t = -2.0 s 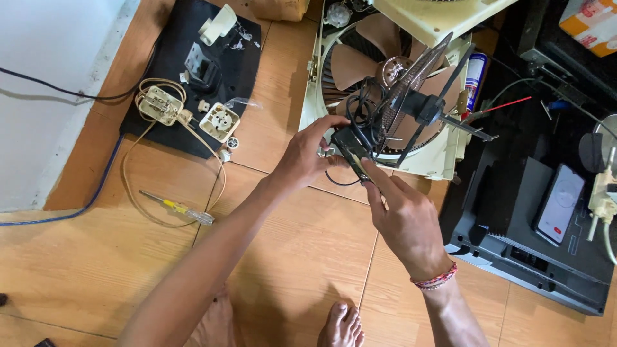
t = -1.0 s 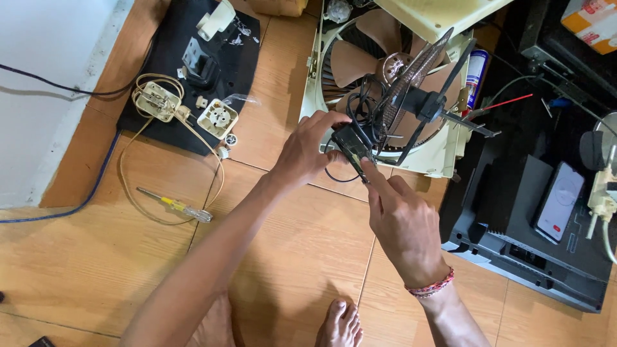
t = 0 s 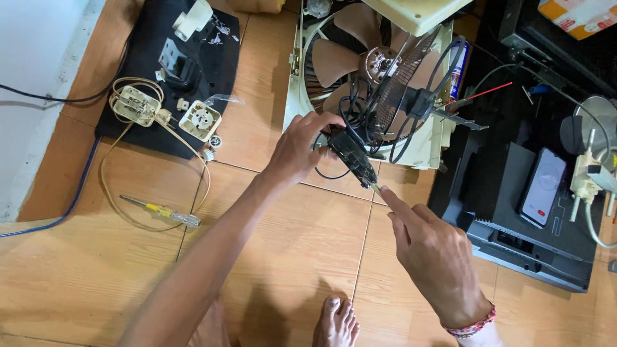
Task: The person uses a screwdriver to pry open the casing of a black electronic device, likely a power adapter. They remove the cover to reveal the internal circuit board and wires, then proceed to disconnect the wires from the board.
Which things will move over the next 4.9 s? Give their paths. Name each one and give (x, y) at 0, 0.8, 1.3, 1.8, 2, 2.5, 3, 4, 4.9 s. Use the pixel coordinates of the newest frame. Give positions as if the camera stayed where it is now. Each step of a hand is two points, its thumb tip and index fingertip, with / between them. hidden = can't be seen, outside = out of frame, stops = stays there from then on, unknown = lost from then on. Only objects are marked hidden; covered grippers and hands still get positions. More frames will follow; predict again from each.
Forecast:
black indoor TV antenna with mesh dish: (390, 106) (383, 99) stops
cream utility knife: (382, 194) (405, 184) (375, 160) (372, 158) (372, 165) (370, 162) (370, 159) (368, 154) (370, 152)
black plastic base cover: (349, 160) (337, 153) (334, 150) (332, 142) (330, 140) (331, 145) (332, 146) stops
left hand: (334, 152)/(341, 125) (329, 145)/(329, 119) (339, 175)/(346, 164) (342, 166)/(344, 169) (342, 163)/(346, 167) (332, 168)/(338, 176) (336, 173)/(336, 176) (330, 164)/(333, 171) (328, 151)/(321, 159)
right hand: (397, 216)/(388, 190) (391, 194)/(391, 179) (345, 181)/(362, 150) (342, 180)/(358, 154) (351, 180)/(356, 156) (352, 171)/(355, 158) (353, 167)/(356, 152) (350, 167)/(357, 150) (342, 171)/(358, 152)

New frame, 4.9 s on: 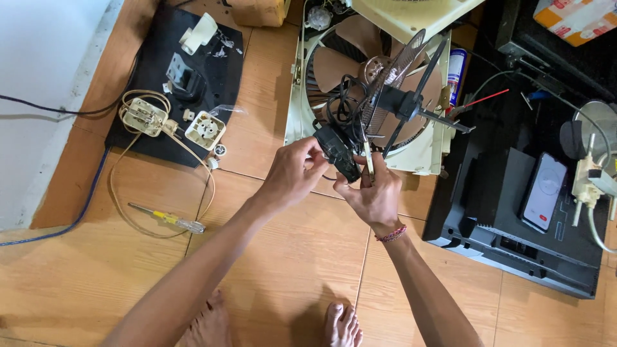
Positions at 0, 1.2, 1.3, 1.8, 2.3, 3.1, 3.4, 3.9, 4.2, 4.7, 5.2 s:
cream utility knife: (368, 157) (383, 163) (382, 160) (380, 162) (380, 162) (379, 163) (379, 162) (374, 158) (371, 155) (367, 145) (361, 151)
black plastic base cover: (334, 155) (346, 159) (346, 160) (345, 161) (344, 162) (345, 161) (343, 159) (339, 157) (346, 162) (327, 143) (331, 151)
strip of black tape: hidden (294, 116) (302, 134) (302, 152) (267, 119) (323, 134) (318, 132) (315, 136) (268, 185) stops
left hand: (327, 157)/(320, 164) (270, 108)/(271, 119) (290, 125)/(276, 120) (301, 134)/(287, 157) (265, 126)/(270, 123) (324, 135)/(325, 132) (317, 128)/(321, 130) (307, 125)/(315, 129) (330, 150)/(337, 155) (382, 186)/(390, 190) (293, 142)/(281, 139)
right hand: (341, 175)/(356, 158) (355, 182)/(369, 165) (356, 181)/(369, 164) (353, 183)/(366, 165) (353, 183)/(365, 166) (353, 182)/(366, 165) (351, 181)/(364, 165) (347, 178)/(359, 160) (346, 175)/(358, 158) (389, 155)/(365, 170) (334, 172)/(354, 159)

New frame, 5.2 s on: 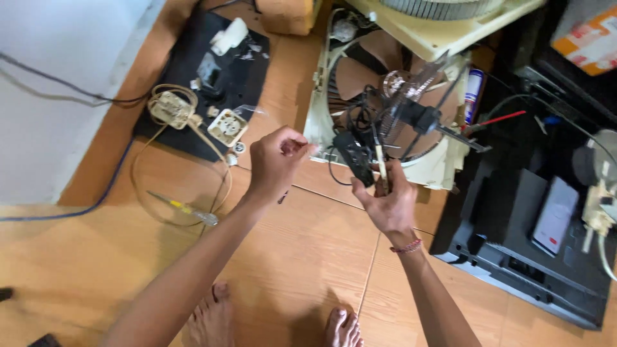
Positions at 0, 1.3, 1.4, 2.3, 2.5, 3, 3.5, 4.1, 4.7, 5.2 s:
black indoor TV antenna with mesh dish: (395, 118) (397, 119) (396, 119) (400, 116) (401, 115) (407, 118) (406, 122) (399, 118) (396, 101) (388, 94)
cream utility knife: (380, 162) (382, 166) (381, 166) (354, 148) (348, 144) (357, 139) (368, 146) (385, 149) (382, 138) (418, 163)
black plastic base cover: (351, 160) (353, 159) (352, 159) (347, 156) (347, 155) (351, 156) (354, 159) (356, 161) (349, 137) (337, 131)
short strip of black tape: (310, 149) (304, 174) (298, 171) hidden hidden (298, 187) stops
left hand: (316, 149)/(304, 145) (292, 177)/(292, 173) (289, 173)/(289, 171) (347, 165)/(341, 131) (357, 172)/(343, 132) (366, 208)/(350, 131) (375, 196)/(355, 134) (376, 192)/(349, 131) (370, 168)/(335, 104) (346, 150)/(317, 96)
right hand: (352, 180)/(372, 169) (355, 178)/(375, 168) (355, 179)/(375, 167) (341, 163)/(357, 154) (349, 154)/(357, 152) (362, 158)/(364, 151) (368, 162)/(368, 156) (374, 163)/(373, 166) (372, 156)/(371, 167) (395, 183)/(390, 196)

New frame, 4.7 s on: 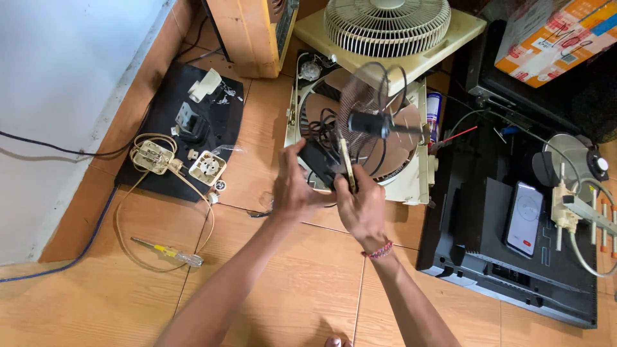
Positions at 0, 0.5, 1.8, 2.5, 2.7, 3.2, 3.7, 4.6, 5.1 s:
black indoor TV antenna with mesh dish: (355, 129) (350, 124) (328, 115) stops
cream utility knife: (346, 162) (380, 181) (496, 205) (388, 178) (432, 173) (491, 164) (355, 166) (370, 173) (384, 187)
black plastic base cover: (318, 164) (310, 161) (306, 162) (302, 163) (299, 166) (300, 162) (298, 165) stops
long strip of black tape: hidden (348, 192) (391, 210) (368, 186) (377, 183) (346, 207) stops
strip of black tape: hidden hidden hidden hidden hidden hidden hidden (351, 181) (360, 190)
left hand: (342, 191)/(304, 137) (319, 176)/(289, 132) (297, 151)/(277, 137) (294, 145)/(268, 137) (313, 148)/(275, 152) (305, 152)/(286, 148) (303, 149)/(280, 154) (305, 151)/(281, 149) (301, 149)/(286, 153)
right hand: (340, 178)/(341, 189) (364, 201)/(360, 214) (458, 238)/(455, 240) (367, 210)/(372, 182) (418, 210)/(419, 172) (453, 210)/(464, 182) (329, 187)/(348, 189) (368, 187)/(369, 188) (379, 202)/(382, 204)

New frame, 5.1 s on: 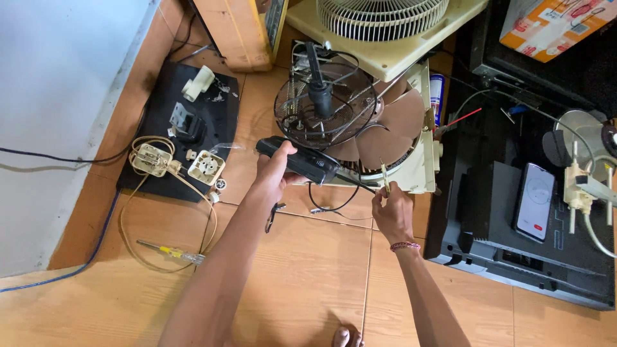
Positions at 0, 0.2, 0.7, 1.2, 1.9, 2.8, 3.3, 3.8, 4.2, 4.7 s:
black indoor TV antenna with mesh dish: (320, 110) (323, 110) (313, 112) (319, 111) (301, 118) (304, 100) (297, 102) stops
cream utility knife: (385, 179) (395, 172) (462, 161) (387, 170) (473, 137) (359, 163) (304, 178) (331, 166) (311, 174) (308, 171)
black plastic base cover: (296, 165) (297, 170) (294, 182) (310, 193) (302, 202) (308, 159) (301, 165) (294, 161) stops
strip of black tape: (359, 184) (365, 182) (379, 204) hidden hidden hidden hidden hidden hidden hidden
crumpled strip of black tape: hidden hidden hidden (360, 189) (408, 180) (332, 195) (292, 201) (293, 200) (292, 195) (259, 167)
left hand: (295, 146)/(283, 151) (293, 152)/(287, 154) (271, 155)/(277, 154) (276, 159)/(290, 151) (281, 159)/(288, 154) (282, 143)/(292, 153) (278, 146)/(282, 165) (289, 191)/(279, 172) (291, 196)/(293, 190) (254, 168)/(248, 156)
right hand: (380, 195)/(383, 196) (388, 190)/(390, 190) (420, 180)/(443, 189) (348, 188)/(372, 199) (434, 162)/(445, 178) (336, 184)/(347, 182) (299, 196)/(298, 189) (301, 188)/(321, 178) (298, 198)/(308, 185) (289, 195)/(301, 169)

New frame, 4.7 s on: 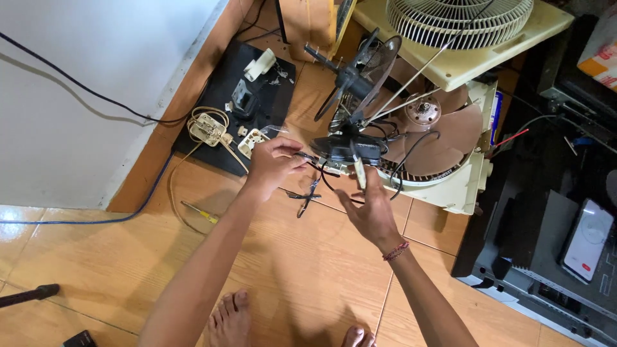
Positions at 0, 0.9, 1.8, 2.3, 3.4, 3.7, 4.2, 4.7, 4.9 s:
black indoor TV antenna with mesh dish: (359, 96) (358, 101) (359, 101) (372, 106) (368, 94) (367, 92) (369, 91) (373, 106) (368, 110)
cream utility knife: (359, 171) (374, 175) (403, 158) (456, 153) (382, 170) (382, 170) (384, 178) (373, 194) (377, 194)
black plastic base cover: (347, 156) (342, 162) (351, 163) (374, 160) (383, 129) (385, 129) (384, 139) (382, 163) (384, 172)
crumpled strip of black tape: (308, 159) (294, 201) hidden hidden hidden hidden hidden hidden hidden
left hand: (304, 159)/(300, 146) (313, 181)/(305, 157) (339, 169)/(341, 139) (359, 167)/(355, 139) (380, 124)/(361, 108) (382, 119)/(361, 106) (385, 120)/(365, 114) (367, 166)/(367, 137) (325, 175)/(335, 155)
right hand: (335, 191)/(352, 167) (353, 191)/(368, 186) (364, 174)/(389, 171) (399, 160)/(425, 169) (339, 178)/(357, 174) (348, 173)/(363, 182) (336, 185)/(359, 195) (333, 190)/(353, 202) (337, 186)/(347, 199)

